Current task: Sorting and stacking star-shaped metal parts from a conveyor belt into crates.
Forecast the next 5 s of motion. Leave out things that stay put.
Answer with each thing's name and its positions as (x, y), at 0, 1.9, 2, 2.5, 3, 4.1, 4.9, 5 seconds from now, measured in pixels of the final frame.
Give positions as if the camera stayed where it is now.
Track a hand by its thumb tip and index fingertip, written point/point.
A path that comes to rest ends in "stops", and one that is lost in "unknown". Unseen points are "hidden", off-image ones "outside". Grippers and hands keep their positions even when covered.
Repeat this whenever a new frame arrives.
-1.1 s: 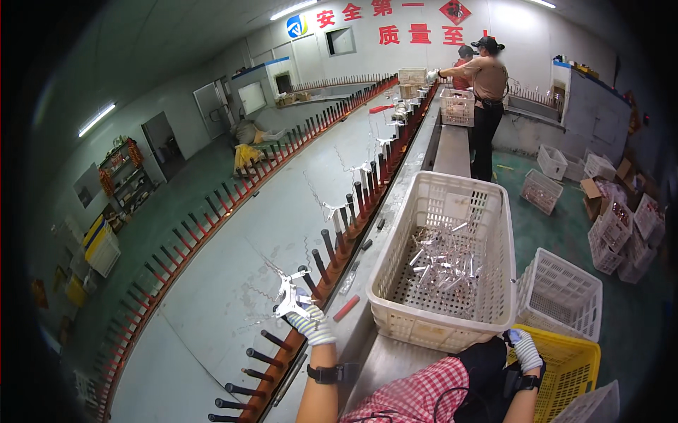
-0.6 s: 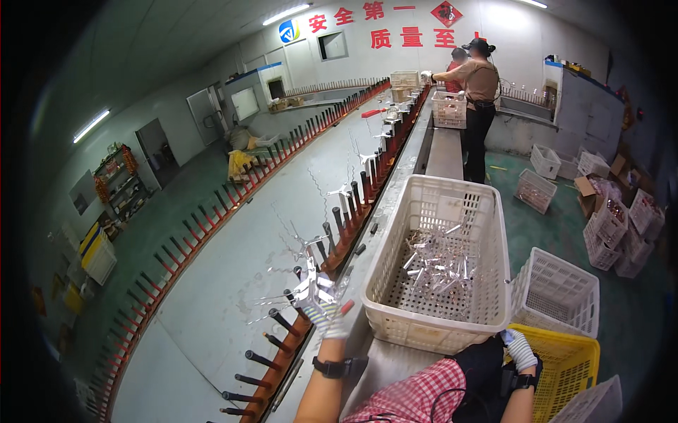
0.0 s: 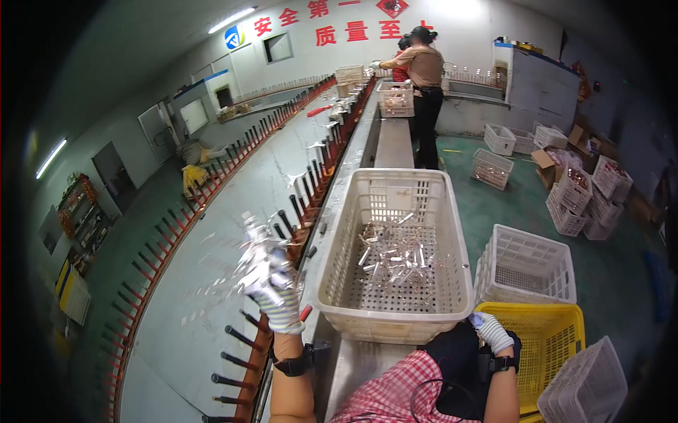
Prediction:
bunch of star-shaped metal parts: hidden (236, 301) (225, 303) (249, 265) (316, 225) hidden hidden hidden
bunch of star-shaped metal parts: hidden hidden hidden hidden hidden (226, 286) (239, 291) (229, 299)
left hand: (276, 266)/(261, 254) (242, 303)/(234, 294) (239, 297)/(235, 288) (258, 262)/(254, 257) (314, 238)/(316, 216) (237, 286)/(228, 281) (246, 289)/(242, 291) (239, 290)/(237, 288)

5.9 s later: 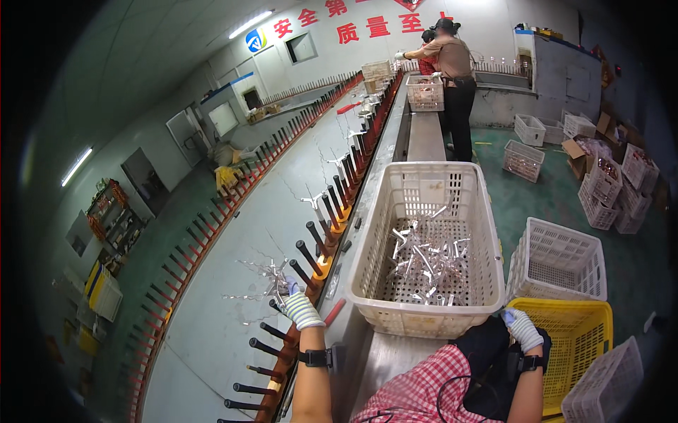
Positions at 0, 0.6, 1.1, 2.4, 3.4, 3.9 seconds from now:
bunch of star-shaped metal parts: (278, 280) (376, 312) (392, 307) hidden hidden hidden
bunch of star-shaped metal parts: hidden (298, 237) (298, 237) (206, 410) (245, 352) (245, 361)
star-shaped metal part: hidden (331, 183) (331, 183) (271, 322) (386, 364) outside
left hand: (288, 277)/(284, 278) (385, 324)/(384, 325) (405, 315)/(409, 308) (224, 399)/(214, 389) (257, 343)/(252, 334) (251, 349)/(247, 336)
right hand: (506, 316)/(505, 316) (408, 331)/(415, 300) (420, 327)/(428, 307) (277, 331)/(274, 325) (394, 353)/(391, 347) (375, 413)/(375, 400)

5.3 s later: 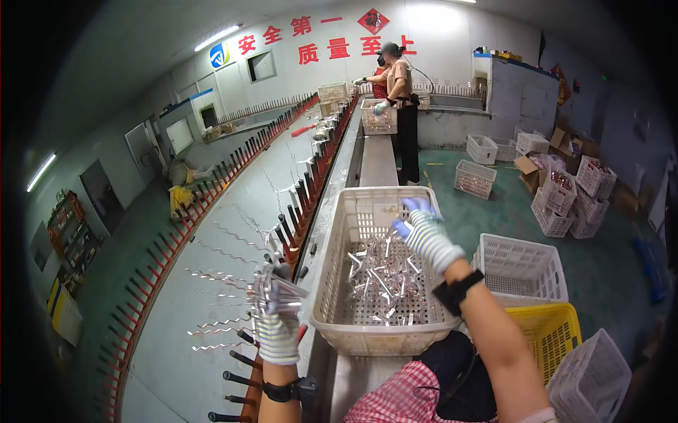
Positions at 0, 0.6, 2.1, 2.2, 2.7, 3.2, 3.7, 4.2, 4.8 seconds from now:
bunch of star-shaped metal parts: (271, 292) (390, 300) hidden hidden hidden hidden hidden hidden hidden
bunch of star-shaped metal parts: hidden hidden (222, 354) (216, 355) (217, 351) (212, 336) (215, 319) (298, 402) (342, 278)
left hand: (272, 293)/(271, 271) (390, 340)/(399, 322) (226, 353)/(219, 347) (220, 348)/(212, 345) (221, 340)/(213, 335) (221, 335)/(213, 328) (217, 321)/(208, 310) (311, 413)/(306, 378) (311, 417)/(319, 395)
right hand: (400, 225)/(406, 206) (413, 288)/(411, 270) (384, 392)/(400, 375) (388, 390)/(403, 374) (376, 398)/(391, 380) (374, 400)/(390, 380) (369, 401)/(384, 382) (333, 418)/(327, 391) (353, 277)/(359, 266)

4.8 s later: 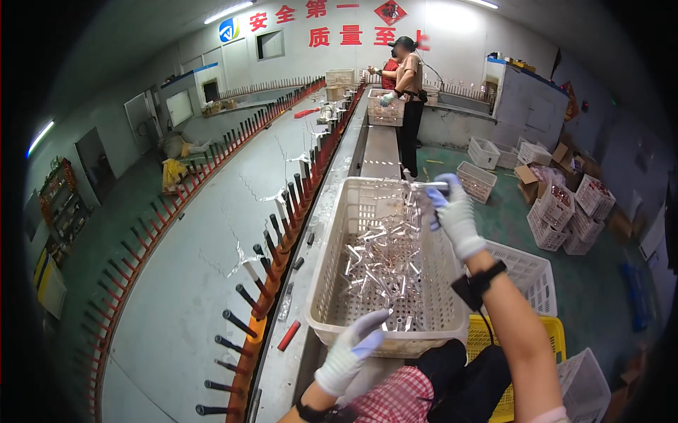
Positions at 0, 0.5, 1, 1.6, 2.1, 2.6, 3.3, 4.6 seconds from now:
bunch of star-shaped metal parts: (243, 260) (243, 260) (213, 321) (227, 299) (243, 266) (217, 295) (430, 249) hidden
bunch of star-shaped metal parts: hidden hidden hidden hidden hidden hidden (234, 270) (235, 332)
left hand: (383, 335)/(386, 315) (274, 346)/(240, 328) (226, 318)/(222, 310) (234, 301)/(226, 293) (253, 269)/(244, 263) (227, 289)/(224, 277) (402, 327)/(402, 306) (242, 328)/(240, 320)
right hand: (429, 193)/(433, 185) (407, 256)/(405, 239) (404, 343)/(408, 324) (401, 341)/(407, 322) unknown

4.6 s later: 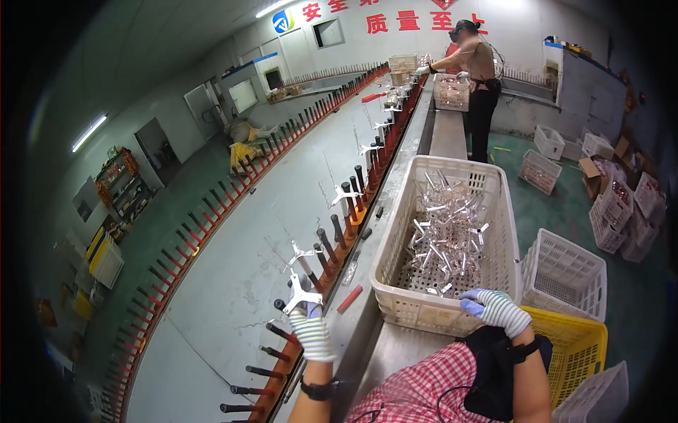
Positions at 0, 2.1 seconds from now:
bunch of star-shaped metal parts: (300, 295) (392, 289)
left hand: (306, 294)/(305, 286) (380, 286)/(389, 267)
right hand: (465, 304)/(464, 298) (447, 315)/(441, 290)

